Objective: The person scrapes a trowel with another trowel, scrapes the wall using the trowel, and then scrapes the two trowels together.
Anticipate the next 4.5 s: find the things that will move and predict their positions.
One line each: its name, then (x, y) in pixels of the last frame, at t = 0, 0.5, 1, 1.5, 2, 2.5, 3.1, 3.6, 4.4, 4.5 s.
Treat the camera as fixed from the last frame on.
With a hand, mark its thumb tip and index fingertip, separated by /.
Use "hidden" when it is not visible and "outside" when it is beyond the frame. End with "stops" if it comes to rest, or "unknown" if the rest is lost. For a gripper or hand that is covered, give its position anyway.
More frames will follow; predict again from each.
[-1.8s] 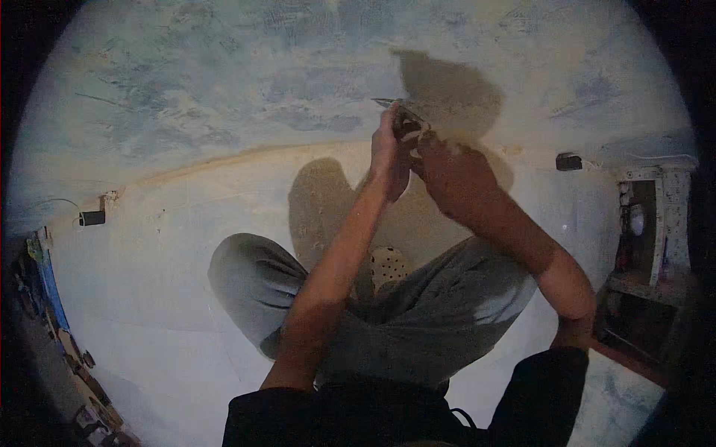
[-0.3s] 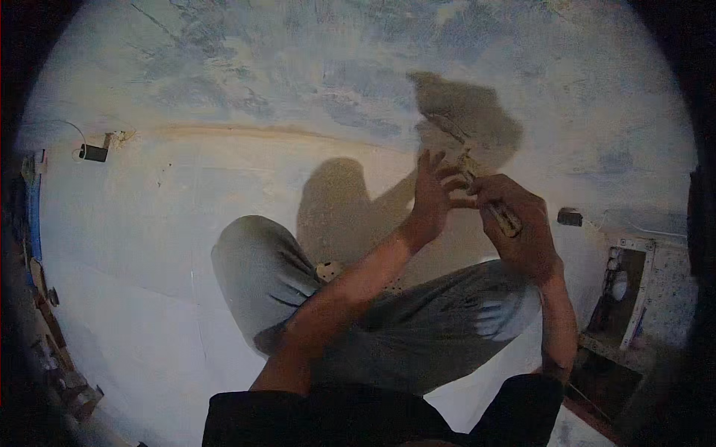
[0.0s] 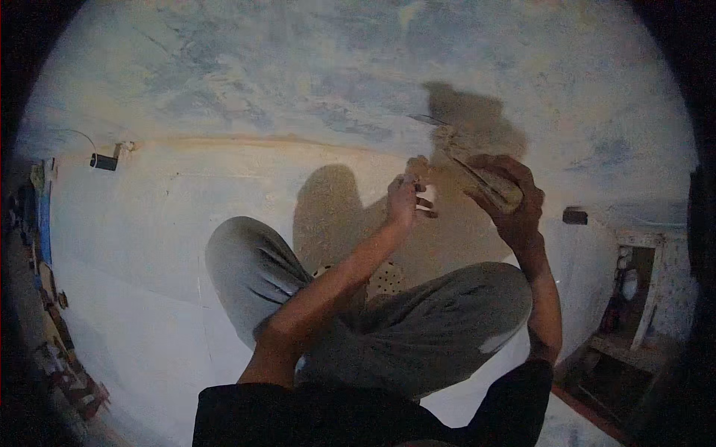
plaster-covered trowel with wooden handle: (465, 163) (476, 165) (445, 167) (428, 172) (445, 162) (442, 172) (443, 167) (424, 179) (420, 140) (387, 154)
left hand: (411, 172)/(418, 180) (390, 259)/(386, 238) (402, 260)/(396, 239) (392, 267)/(384, 264) (392, 271)/(388, 251) (388, 288)/(392, 264) (391, 273)/(388, 260) (395, 270)/(391, 249) (358, 121)/(393, 118) (336, 118)/(362, 115)
right hand: (469, 188)/(482, 162) (487, 190)/(492, 193) (441, 232)/(440, 208) (417, 241)/(421, 225) (425, 233)/(427, 223) (412, 250)/(419, 229) (432, 248)/(419, 211) (440, 195)/(421, 197) (521, 125)/(477, 123) (456, 158)/(439, 141)

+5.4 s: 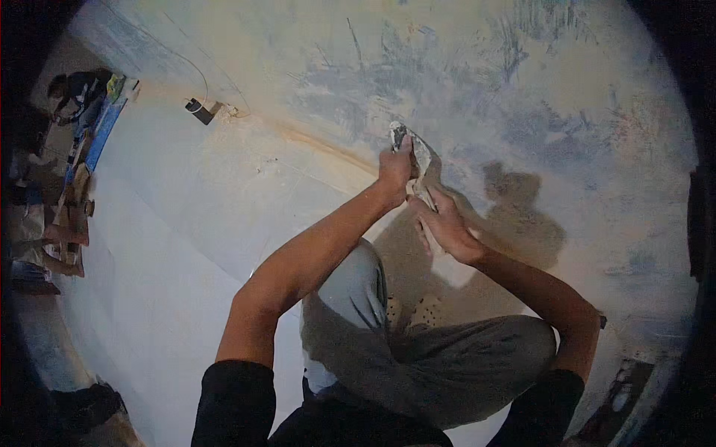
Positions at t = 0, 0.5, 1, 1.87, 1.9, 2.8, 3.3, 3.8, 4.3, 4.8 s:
plaster-covered trowel with wooden handle: (418, 181) (398, 172) (432, 163) (418, 185) (413, 183) (410, 181) (411, 185) (412, 172) (410, 175) (414, 183)
left hand: (407, 136)/(414, 145) (394, 140)/(399, 144) (403, 118)/(412, 119) (410, 146)/(418, 154) (413, 151)/(418, 157) (415, 151)/(421, 150) (415, 151)/(423, 158) (414, 140)/(426, 148) stops
right hand: (413, 197)/(415, 207) (409, 186)/(410, 186) (430, 186)/(422, 180) (402, 208)/(403, 203) (404, 208)/(406, 202) (395, 211)/(391, 211) (398, 211)/(400, 209) stops

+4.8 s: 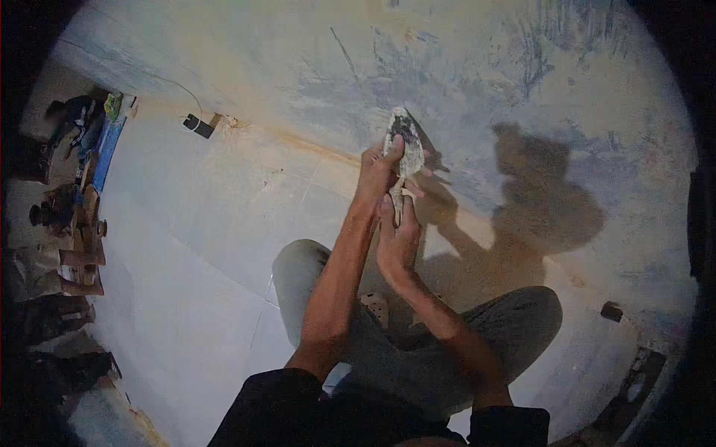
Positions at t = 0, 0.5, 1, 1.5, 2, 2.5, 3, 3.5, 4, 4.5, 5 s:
plaster-covered trowel with wooden handle: (402, 172) (403, 173) (394, 178) (399, 173) (396, 161) (394, 167) (399, 165) (392, 160) (396, 157) (397, 174) (438, 193)
left hand: (398, 132)/(413, 138) (395, 131)/(407, 134) (395, 139)/(403, 145) (398, 140)/(405, 145) (392, 130)/(402, 144) (393, 131)/(403, 143) (389, 119)/(402, 125) (381, 110)/(400, 114) (392, 113)/(409, 121) (384, 131)/(404, 138) (412, 154)/(447, 155)
right hand: (387, 199)/(389, 196) (384, 198)/(391, 197) (385, 201)/(388, 197) (385, 200)/(382, 198) (384, 196)/(382, 196) (385, 198)/(382, 199) (382, 191)/(389, 185) (372, 188)/(378, 195) (376, 190)/(379, 189) (377, 214)/(384, 209) (447, 253)/(458, 212)

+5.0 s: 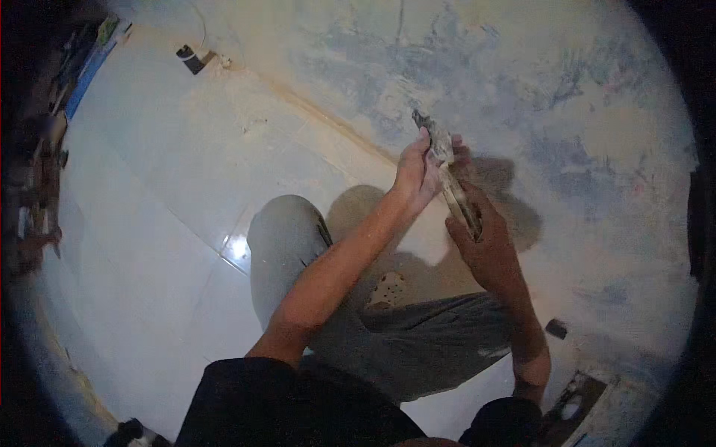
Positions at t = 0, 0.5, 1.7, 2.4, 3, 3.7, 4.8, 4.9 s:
plaster-covered trowel with wooden handle: (444, 168) (456, 168) (447, 172) (434, 164) (425, 160) (431, 159) (414, 153) (427, 160)
left hand: (423, 128)/(457, 137) (444, 124)/(469, 130) (434, 119)/(454, 134) (427, 119)/(445, 137) (422, 114)/(441, 136) (420, 108)/(439, 133) (411, 105)/(428, 127) (410, 104)/(426, 125)
right hand: (446, 223)/(461, 189) (447, 223)/(460, 195) (437, 216)/(454, 187) (427, 213)/(441, 185) (417, 210)/(434, 181) (422, 200)/(438, 168) (411, 196)/(429, 164) (420, 197)/(443, 162)

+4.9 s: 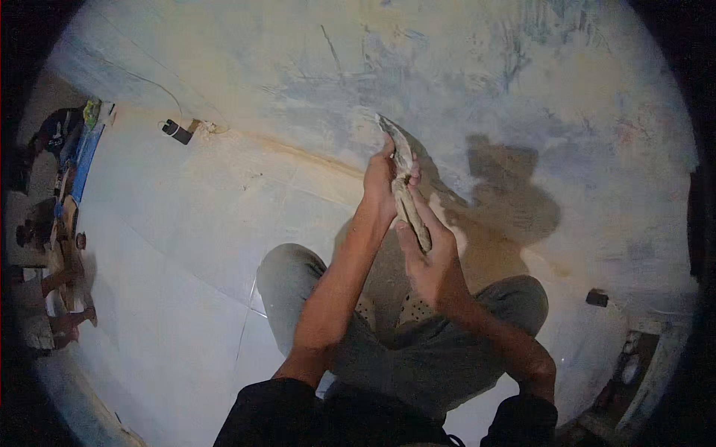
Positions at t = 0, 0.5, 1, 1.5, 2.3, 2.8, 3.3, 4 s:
plaster-covered trowel with wooden handle: (402, 179) (392, 177) (392, 171) (395, 174) (399, 177) (400, 183) (398, 173) (426, 180)
left hand: (374, 127)/(396, 143) (378, 133)/(400, 149) (372, 129)/(395, 141) (382, 133)/(399, 144) (375, 136)/(395, 148) (385, 140)/(408, 155) (379, 136)/(403, 147) (377, 120)/(422, 136)
right hand: (399, 220)/(413, 178) (390, 223)/(401, 188) (399, 217)/(405, 180) (397, 220)/(409, 179) (395, 219)/(405, 181) (398, 225)/(409, 187) (400, 219)/(408, 177) (425, 241)/(432, 196)

